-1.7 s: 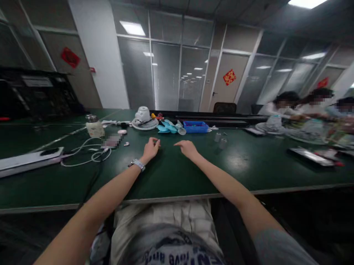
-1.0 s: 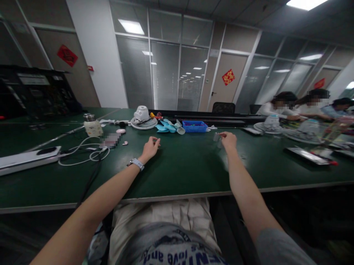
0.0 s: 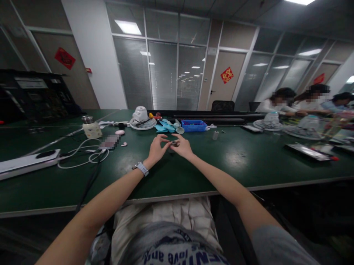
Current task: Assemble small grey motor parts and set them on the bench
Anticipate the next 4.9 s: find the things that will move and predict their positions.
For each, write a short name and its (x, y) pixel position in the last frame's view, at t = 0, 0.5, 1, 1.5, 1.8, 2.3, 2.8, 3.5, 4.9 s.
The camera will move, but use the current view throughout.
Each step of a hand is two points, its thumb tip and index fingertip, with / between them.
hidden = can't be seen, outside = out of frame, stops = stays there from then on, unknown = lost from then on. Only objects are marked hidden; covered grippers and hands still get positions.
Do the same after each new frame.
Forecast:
small clear vial: (175, 144) (169, 149) (192, 136) (221, 139) (221, 142) (221, 142) (221, 142) (221, 142) (201, 135)
left hand: (170, 143)/(167, 138) (167, 144)/(168, 140) (162, 147)/(160, 145) (164, 147)/(162, 143) (155, 139)/(152, 137) (155, 140)/(154, 138) (156, 140)/(154, 138) (157, 141)/(155, 138) (163, 142)/(160, 139)
right hand: (170, 147)/(171, 135) (163, 153)/(165, 140) (188, 137)/(193, 128) (218, 143)/(224, 137) (184, 140)/(182, 133) (165, 153)/(160, 151) (225, 132)/(226, 125) (224, 136)/(221, 130) (196, 139)/(200, 130)

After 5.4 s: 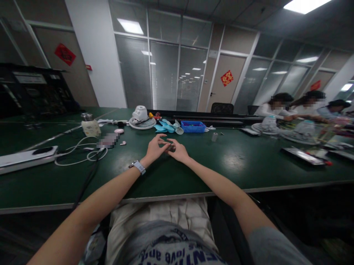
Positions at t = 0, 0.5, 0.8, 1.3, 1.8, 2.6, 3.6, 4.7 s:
small clear vial: (171, 147) (172, 146) (208, 135) (215, 139) (222, 144) hidden hidden (169, 148)
left hand: (169, 144)/(166, 136) (164, 142)/(156, 136) (163, 149)/(159, 143) (153, 143)/(155, 140) (151, 143)/(154, 142) (152, 144)/(155, 143) (153, 144)/(156, 143) (168, 144)/(167, 143)
right hand: (165, 152)/(167, 140) (167, 150)/(170, 136) (205, 137)/(210, 129) (215, 136)/(221, 128) (162, 153)/(159, 149) (223, 137)/(222, 134) (224, 138)/(222, 136) (162, 153)/(164, 141)

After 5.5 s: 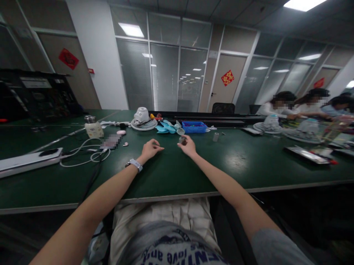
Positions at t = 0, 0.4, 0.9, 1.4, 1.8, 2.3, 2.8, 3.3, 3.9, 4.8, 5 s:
small clear vial: (183, 141) (232, 141) (231, 145) (231, 145) (231, 144) (231, 143) (232, 142) (173, 146) (169, 149) (225, 144) (225, 144)
left hand: (164, 148)/(158, 145) (166, 151)/(162, 146) (155, 141)/(154, 141) (157, 143)/(155, 141) (158, 143)/(155, 142) (158, 144)/(156, 142) (159, 144)/(156, 142) (169, 144)/(165, 138) (165, 142)/(162, 136) (161, 143)/(158, 141) (153, 140)/(152, 139)
right hand: (179, 145)/(181, 135) (228, 144)/(233, 139) (181, 144)/(179, 138) (172, 150)/(165, 148) (233, 135)/(234, 131) (233, 138)/(232, 135) (227, 144)/(233, 140) (168, 149)/(171, 137) (164, 154)/(167, 139) (208, 137)/(212, 129) (170, 149)/(167, 143)

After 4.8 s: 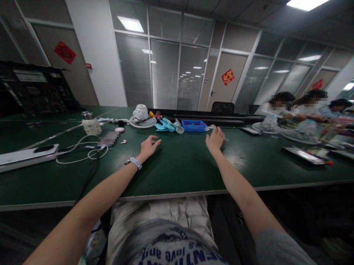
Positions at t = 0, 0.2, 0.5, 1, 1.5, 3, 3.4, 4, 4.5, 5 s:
small clear vial: (224, 143) (224, 143) (224, 143) hidden hidden (198, 132) (208, 136) (223, 142) (222, 140) (222, 138)
left hand: (160, 141)/(157, 139) (153, 138)/(151, 137) (154, 139)/(153, 138) (155, 140)/(154, 139) (155, 140)/(154, 138) (163, 147)/(158, 143) (162, 141)/(157, 140) (156, 138)/(153, 139) stops
right hand: (207, 136)/(212, 128) (169, 147)/(166, 141) (166, 151)/(161, 150) (227, 135)/(226, 132) (227, 137)/(225, 134) (194, 134)/(199, 124) (219, 141)/(227, 133) (174, 144)/(170, 143) (226, 137)/(225, 135) (218, 139)/(225, 137)

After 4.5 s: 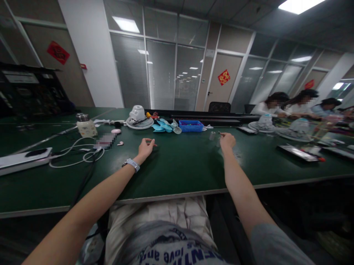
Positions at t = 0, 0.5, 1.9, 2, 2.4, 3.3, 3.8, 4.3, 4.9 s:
small clear vial: (219, 140) (219, 138) (211, 133) (217, 137) (219, 142) hidden hidden (185, 138) (166, 147)
left hand: (154, 140)/(151, 141) (155, 140)/(152, 141) (160, 149)/(158, 145) (161, 149)/(159, 145) (152, 139)/(151, 139) (154, 141)/(153, 142) (155, 142)/(154, 142) (163, 142)/(160, 139) (165, 144)/(167, 139)
right hand: (223, 137)/(221, 134) (215, 139)/(221, 136) (209, 135)/(214, 128) (215, 139)/(220, 133) (188, 138)/(189, 131) (222, 135)/(218, 132) (220, 137)/(219, 134) (181, 141)/(186, 130) (160, 152)/(162, 139)

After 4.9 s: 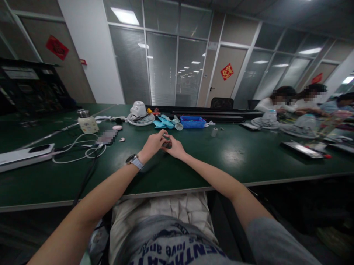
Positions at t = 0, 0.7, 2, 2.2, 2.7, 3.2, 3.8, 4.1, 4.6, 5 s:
small clear vial: (168, 143) (219, 133) hidden hidden hidden hidden (220, 135) (184, 136) (169, 144) (169, 144)
left hand: (166, 140)/(169, 135) (163, 144)/(160, 139) (157, 139)/(155, 138) (157, 139)/(155, 138) (157, 139)/(155, 138) (157, 139)/(155, 138) (157, 139)/(155, 138) (160, 138)/(157, 137) (168, 139)/(165, 137) (168, 139)/(163, 139)
right hand: (161, 149)/(164, 136) (218, 136)/(223, 130) (223, 132)/(218, 130) (223, 132)/(218, 129) (223, 132)/(219, 129) (224, 133)/(220, 130) (217, 139)/(220, 134) (180, 140)/(183, 130) (165, 147)/(166, 136) (165, 148)/(166, 134)

